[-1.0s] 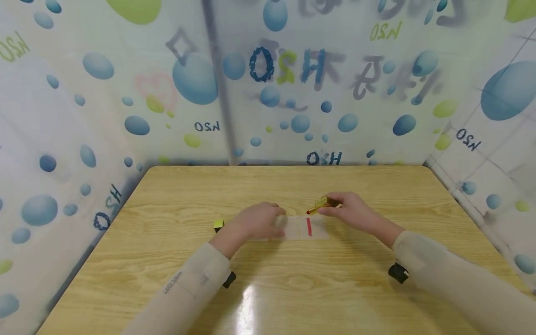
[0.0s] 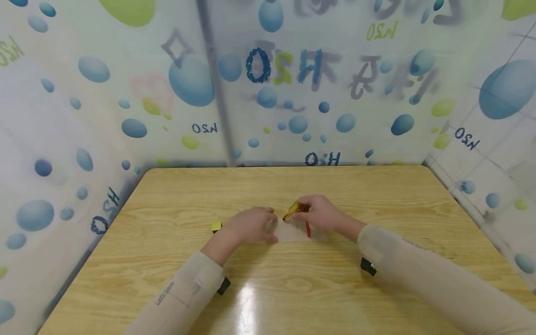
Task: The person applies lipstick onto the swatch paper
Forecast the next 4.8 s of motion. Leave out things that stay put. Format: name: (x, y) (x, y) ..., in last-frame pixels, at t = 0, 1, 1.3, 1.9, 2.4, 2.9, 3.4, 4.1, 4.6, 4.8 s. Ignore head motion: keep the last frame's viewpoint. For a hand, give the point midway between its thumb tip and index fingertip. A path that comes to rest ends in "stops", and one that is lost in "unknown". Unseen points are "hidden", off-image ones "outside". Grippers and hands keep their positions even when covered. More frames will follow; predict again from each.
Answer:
gold lipstick tube with red tip: (295, 209) (290, 212) (290, 211) (291, 212) (292, 215) (294, 219) (298, 223) (300, 227) stops
right hand: (287, 215) (283, 218) (283, 219) (283, 219) (285, 222) (287, 226) (291, 231) (294, 236) stops

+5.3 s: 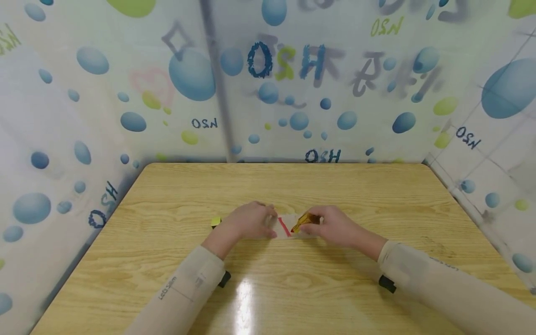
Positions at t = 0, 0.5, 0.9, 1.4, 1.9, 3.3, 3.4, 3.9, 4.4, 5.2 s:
gold lipstick tube with red tip: (304, 220) (310, 213) (308, 210) (303, 207) (298, 205) (274, 203) (272, 204) (263, 204) stops
left hand: (273, 226) (266, 219) (250, 222) (244, 223) (241, 222) (242, 226) stops
right hand: (297, 228) (303, 220) (302, 218) (297, 215) (294, 214) (265, 209) (264, 209) (257, 210) stops

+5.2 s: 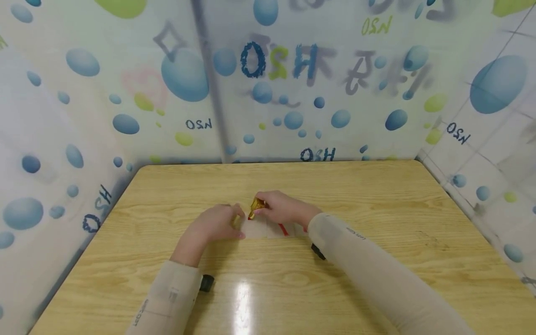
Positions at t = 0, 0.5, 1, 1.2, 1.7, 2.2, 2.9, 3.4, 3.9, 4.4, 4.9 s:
gold lipstick tube with red tip: (257, 206) (259, 207) (261, 209) (263, 211) (265, 213) (267, 216) (262, 211) (259, 207) (257, 205) stops
right hand: (250, 212) (251, 213) (254, 216) (256, 218) (257, 220) (259, 222) (254, 216) (252, 215) (250, 212) stops

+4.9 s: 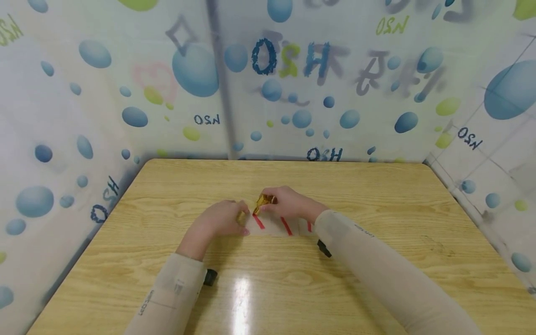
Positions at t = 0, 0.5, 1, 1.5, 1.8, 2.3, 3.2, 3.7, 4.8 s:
gold lipstick tube with red tip: (263, 201) (266, 197) (275, 193) (282, 185) (281, 188) (278, 185) (288, 207) (290, 216) (297, 211)
left hand: (244, 224) (244, 224) (245, 219) (239, 209) (234, 207) (252, 190) (277, 205) (283, 207) (293, 203)
right hand: (256, 208) (258, 203) (268, 198) (274, 190) (274, 191) (272, 189) (278, 206) (277, 218) (286, 219)

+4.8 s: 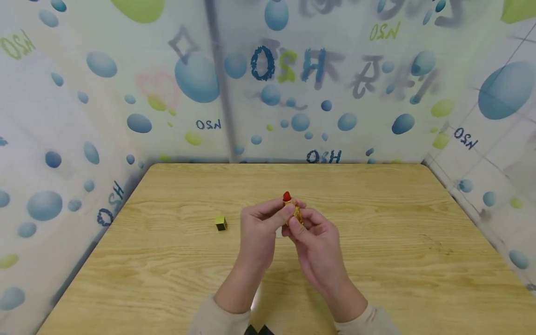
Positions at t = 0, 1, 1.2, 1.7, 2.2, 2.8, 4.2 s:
gold lipstick tube with red tip: (295, 210) (296, 214) (296, 214) (300, 214) (295, 211) (298, 218) (302, 201)
left hand: (291, 203) (289, 199) (289, 199) (291, 200) (287, 196) (294, 202) (264, 185)
right hand: (284, 218) (284, 216) (283, 214) (288, 214) (296, 212) (295, 212) (299, 210)

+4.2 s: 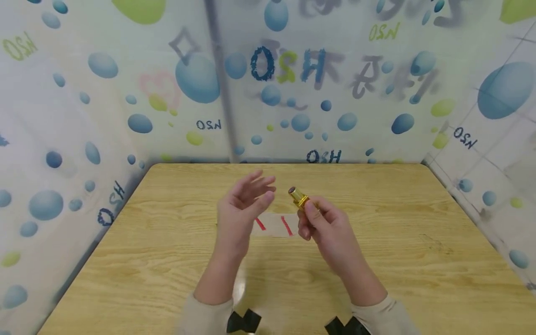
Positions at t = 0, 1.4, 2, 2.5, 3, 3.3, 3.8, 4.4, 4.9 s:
gold lipstick tube with red tip: (301, 200) (318, 193) (316, 192) (315, 196) (314, 200) (307, 203) (303, 207) stops
square gold lipstick cap: hidden (217, 216) (225, 191) (239, 191) (261, 200) (268, 204) (272, 207) (275, 208) (277, 209)
left hand: (264, 184) (219, 222) (221, 186) (238, 191) (260, 202) (269, 205) (272, 207) (275, 208) (277, 209)
right hand: (299, 209) (318, 202) (317, 202) (312, 200) (307, 202) (300, 205) (295, 210) stops

